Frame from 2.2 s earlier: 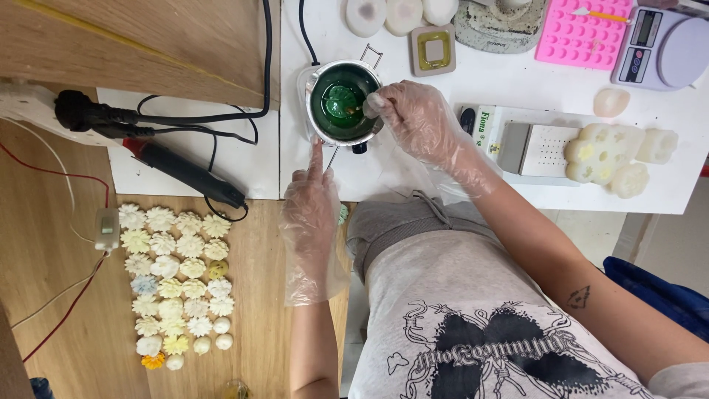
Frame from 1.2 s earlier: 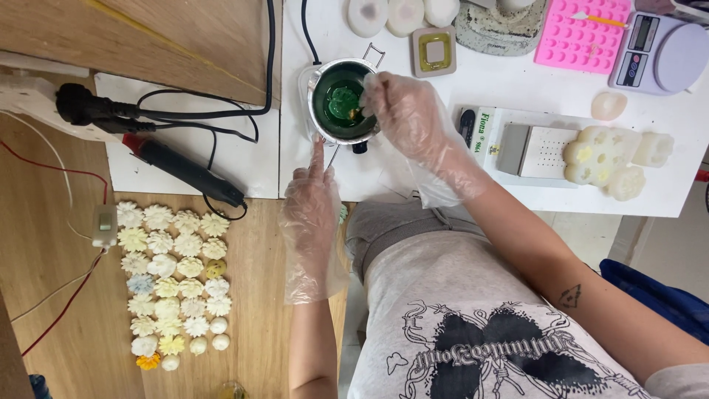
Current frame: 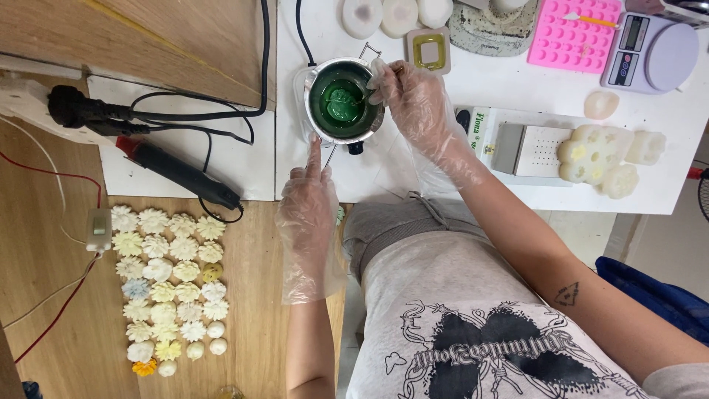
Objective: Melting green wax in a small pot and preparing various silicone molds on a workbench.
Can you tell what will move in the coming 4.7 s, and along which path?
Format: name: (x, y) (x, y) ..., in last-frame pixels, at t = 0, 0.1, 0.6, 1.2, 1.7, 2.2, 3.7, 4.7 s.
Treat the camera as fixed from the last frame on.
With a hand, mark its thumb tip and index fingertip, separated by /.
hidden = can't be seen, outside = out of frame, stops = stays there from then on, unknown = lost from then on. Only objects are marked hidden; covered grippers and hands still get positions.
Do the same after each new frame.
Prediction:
metal stirring spoon: (364, 95) (365, 96) (363, 91) (360, 94) (357, 101) (387, 115) (398, 87) (398, 87)
left hand: (327, 174)/(311, 134) (329, 173)/(311, 134) (330, 175)/(312, 135) (329, 175)/(314, 136) (328, 171)/(312, 134) (335, 166)/(322, 135) (321, 173)/(297, 144) (444, 196)/(435, 173)
right hand: (382, 70)/(378, 81) (379, 74)/(376, 85) (379, 65)/(376, 79) (361, 65)/(361, 75) (379, 74)/(370, 85) (385, 106)/(380, 103) (399, 94)/(403, 68) (530, 187)/(518, 173)

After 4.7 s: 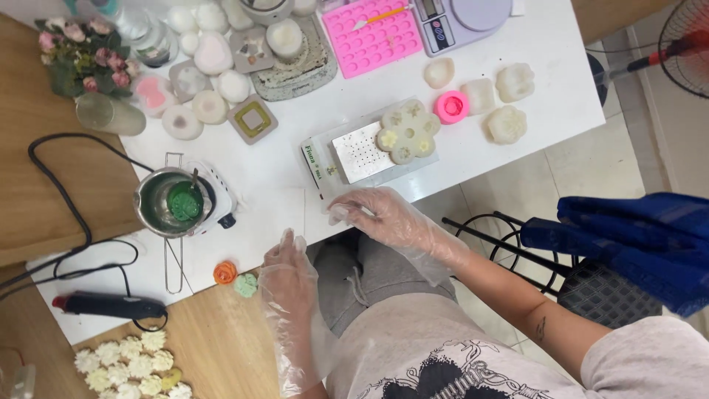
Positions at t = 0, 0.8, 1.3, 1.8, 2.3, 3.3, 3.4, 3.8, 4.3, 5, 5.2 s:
translucent heart silicone mold: (439, 73) (439, 73) (439, 73) (408, 108) (408, 80) (343, 186) (339, 188) (329, 182) (323, 172) (328, 180) (328, 180)
left hand: (298, 249)/(288, 231) (373, 252)/(363, 257) (324, 267)/(316, 284) (404, 241)/(347, 259) (362, 286)/(352, 245) (346, 221)/(312, 193) (345, 219)/(305, 188) (340, 206)/(304, 169) (330, 195)/(304, 163) (326, 206)/(295, 168) (308, 194)/(284, 171)
right hand: (345, 213)/(331, 205) (432, 225)/(428, 209) (496, 96)/(491, 93) (416, 95)/(413, 87) (424, 66)/(422, 61) (358, 196)/(347, 168) (351, 196)/(342, 168) (344, 186)/(330, 157) (338, 198)/(344, 150) (394, 171)/(380, 137) (464, 103)/(464, 83)

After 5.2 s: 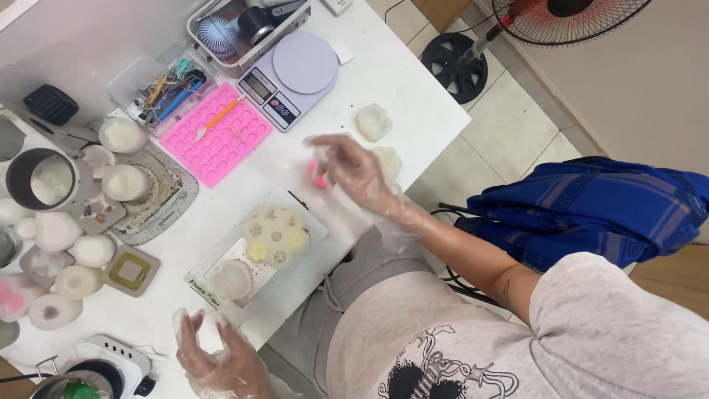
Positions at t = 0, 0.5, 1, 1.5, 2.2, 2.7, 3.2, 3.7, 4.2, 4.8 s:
translucent scalloped silicone mold: (372, 122) (372, 122) (377, 108) (362, 104) (376, 107) stops
translucent square silicone mold: (352, 148) (352, 148) (352, 148) (352, 148) (352, 148) (355, 154) (357, 152) (401, 175) (388, 170) (329, 138)
left hand: (222, 319)/(181, 317) (259, 285)/(230, 285) (336, 235)/(315, 227) (383, 259)/(358, 259) (375, 279)/(352, 273) (376, 268)/(355, 262) (399, 223)/(356, 207) (420, 218)/(370, 181) (406, 207)/(364, 180) (365, 204)/(336, 187)
right hand: (323, 161)/(314, 143) (398, 100)/(405, 91) (382, 105)/(385, 92) (364, 98)/(367, 89) (382, 166)/(362, 127) (361, 163)/(347, 132) (378, 183)/(347, 117) (434, 221)/(424, 104) (414, 212)/(387, 109) (343, 152)/(322, 119)

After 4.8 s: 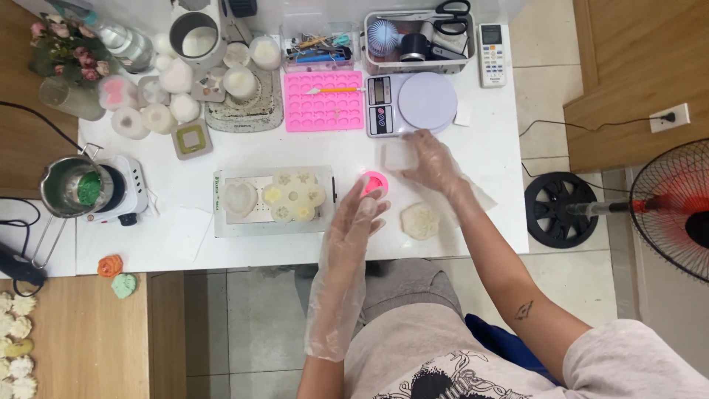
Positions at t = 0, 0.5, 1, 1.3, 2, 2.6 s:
translucent square silicone mold: (399, 154) (408, 154) (420, 153) stops
left hand: (368, 206)/(362, 180) (307, 194)/(314, 169) (292, 190)/(298, 163) (236, 181)/(259, 151) (150, 193)/(195, 165) (106, 194)/(164, 158)
right hand: (400, 172)/(404, 136) (366, 157)/(365, 145) (316, 166)/(321, 165) (278, 155)/(288, 155) (123, 168)/(142, 159) (167, 150)/(187, 160)

